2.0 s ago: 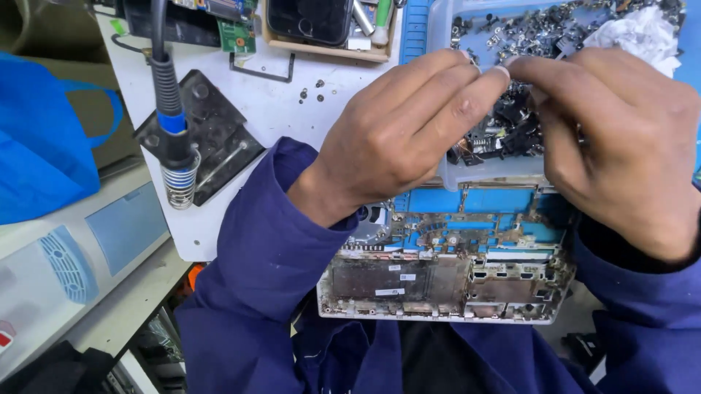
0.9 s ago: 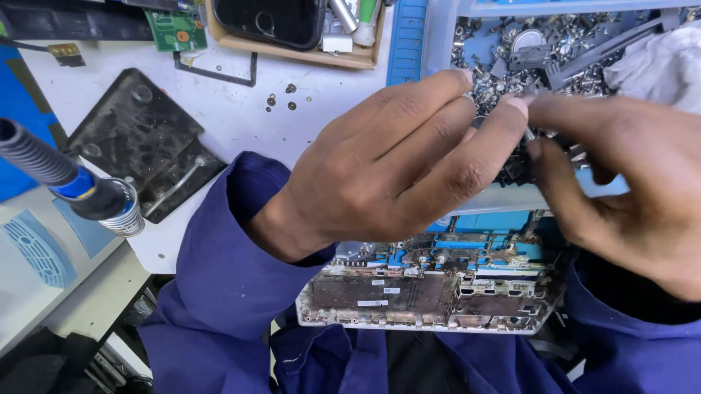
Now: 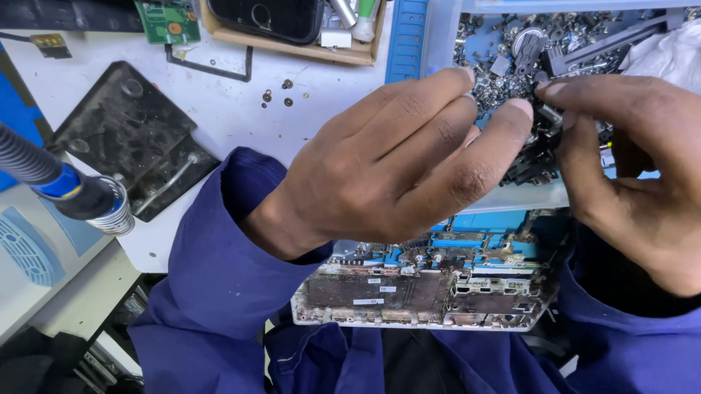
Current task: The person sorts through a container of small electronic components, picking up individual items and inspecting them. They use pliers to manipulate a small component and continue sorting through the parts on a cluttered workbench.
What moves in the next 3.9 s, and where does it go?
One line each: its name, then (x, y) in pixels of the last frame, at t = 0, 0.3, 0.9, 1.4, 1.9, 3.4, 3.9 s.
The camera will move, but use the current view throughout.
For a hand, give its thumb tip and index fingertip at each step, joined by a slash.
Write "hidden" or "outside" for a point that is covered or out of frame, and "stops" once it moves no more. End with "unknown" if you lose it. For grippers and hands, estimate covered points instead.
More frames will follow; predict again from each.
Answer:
left hand: (501, 148)/(524, 123) (500, 149)/(524, 128) (502, 164)/(526, 124) (471, 159)/(524, 135) (456, 137)/(521, 135) (489, 177)/(540, 172) (370, 199)/(396, 188)
right hand: (571, 109)/(546, 90) (542, 121)/(525, 98) (573, 89)/(553, 92) (561, 104)/(545, 103) (550, 95)/(555, 109) (606, 146)/(660, 155) (583, 110)/(573, 85)

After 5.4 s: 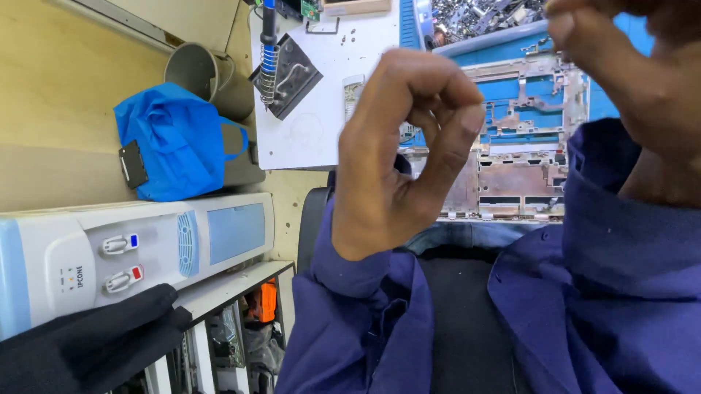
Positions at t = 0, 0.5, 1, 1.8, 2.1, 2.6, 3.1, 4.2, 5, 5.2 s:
tiny metal screw: hidden (514, 206) (521, 202) (520, 204) (523, 203) (518, 200) (517, 204) (618, 163) hidden hidden
left hand: (469, 121)/(470, 108) (502, 207)/(500, 201) (521, 197)/(515, 195) (515, 198)/(518, 197) (516, 198)/(517, 197) (513, 196)/(512, 194) (512, 198)/(516, 199) (459, 172)/(455, 169) (459, 179)/(459, 175) (466, 172)/(470, 173)
right hand: (558, 43)/(573, 39) (520, 217)/(527, 207) (519, 212)/(525, 201) (520, 211)/(523, 199) (521, 211)/(521, 201) (521, 209)/(517, 198) (517, 214)/(516, 206) (627, 157)/(631, 161) (517, 63)/(525, 44) (523, 62)/(526, 41)

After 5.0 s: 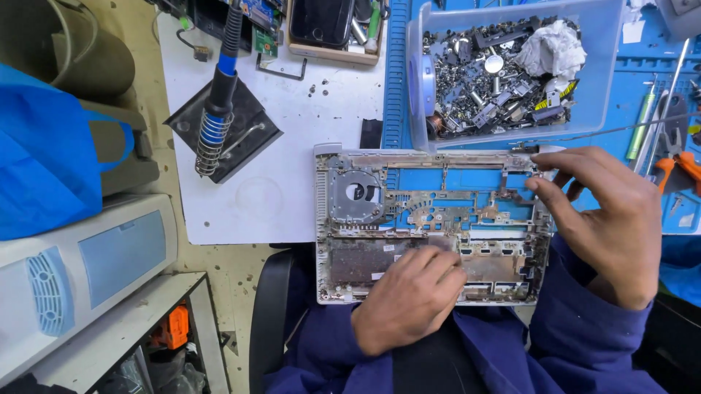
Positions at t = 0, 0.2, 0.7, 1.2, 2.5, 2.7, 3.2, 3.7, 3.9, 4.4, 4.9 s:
clear plastic container of small parts: (507, 74) (507, 74) (511, 75) (470, 142) (493, 209) stops
crumpled white tissue: (551, 50) (551, 50) (551, 50) (521, 89) (547, 200) (547, 200) (547, 200) (547, 200) (547, 200) (531, 200) (613, 199)
left hand: (459, 286)/(456, 279) (458, 268)/(460, 267) (456, 261)/(458, 262) (449, 254)/(463, 252) (511, 341)/(503, 337) (517, 337)/(507, 334) (515, 337)/(510, 335) (518, 334)/(515, 331) (513, 331)/(509, 328) (448, 277)/(448, 276) (448, 275)/(453, 279)
right hand: (528, 180)/(536, 160) (529, 175)/(535, 153) (529, 120)/(514, 134) (516, 205)/(508, 201) (540, 357)/(510, 350) (562, 369)/(535, 369) (518, 388)/(497, 391) outside outside (519, 219)/(530, 190) (635, 206)/(611, 191)

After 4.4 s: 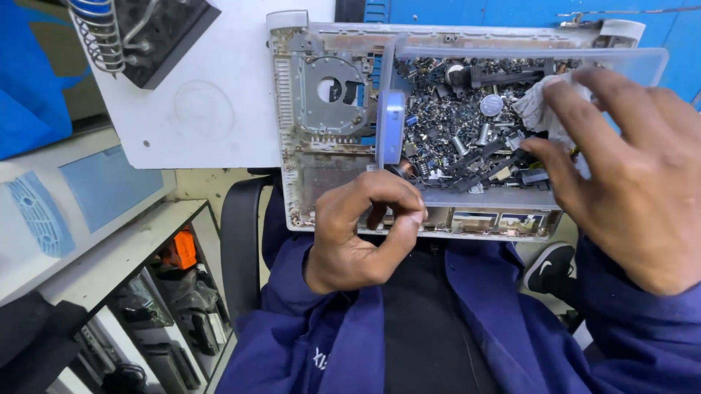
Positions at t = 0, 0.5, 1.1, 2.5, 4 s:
crumpled white tissue: (551, 106) (682, 102) (547, 165) hidden hidden
left hand: (416, 211)/(415, 209) (417, 208)/(422, 213) (427, 204)/(434, 210) stops
right hand: (529, 136)/(553, 92) outside/(678, 91) (541, 131)/(552, 131) (553, 114)/(541, 110) (519, 110)/(522, 109)

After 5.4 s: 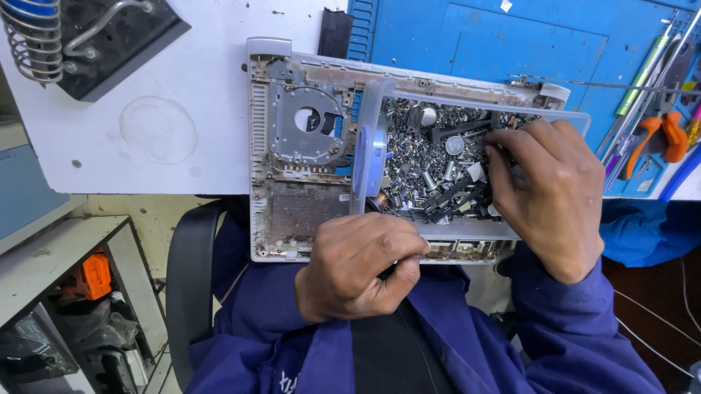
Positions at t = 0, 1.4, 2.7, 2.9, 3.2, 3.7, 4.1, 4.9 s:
tiny metal screw: hidden (492, 306) (492, 336) (495, 335) (494, 329) (491, 325) (493, 330) (486, 323)
left hand: (416, 247)/(423, 248) (468, 350)/(475, 351) (487, 338)/(483, 329) (490, 331)/(488, 329) (490, 325)/(500, 337) (484, 330)/(484, 330) (489, 334)/(485, 334) (485, 329)/(492, 335)
right hand: (490, 145)/(491, 142) (505, 304)/(500, 297) (495, 347)/(490, 324) (498, 349)/(493, 325) (490, 331)/(485, 316) (488, 331)/(498, 316) (497, 337)/(500, 323) (482, 326)/(475, 308)

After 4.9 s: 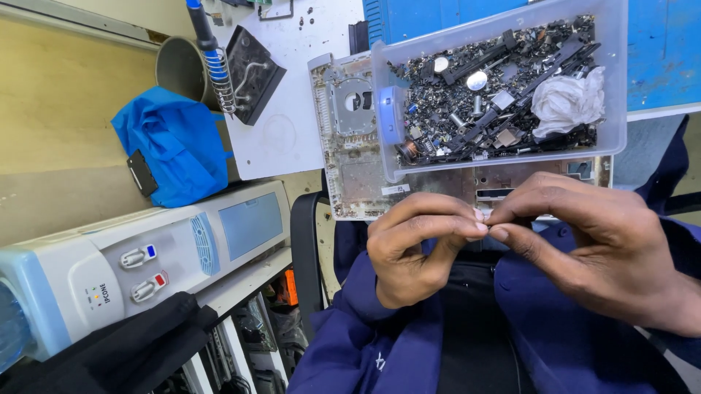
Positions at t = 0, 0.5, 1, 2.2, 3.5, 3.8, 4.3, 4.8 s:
left hand: (477, 226)/(480, 228) (473, 224)/(474, 219) (478, 233)/(470, 217) (475, 228)/(468, 216) (478, 220)/(474, 212) stops

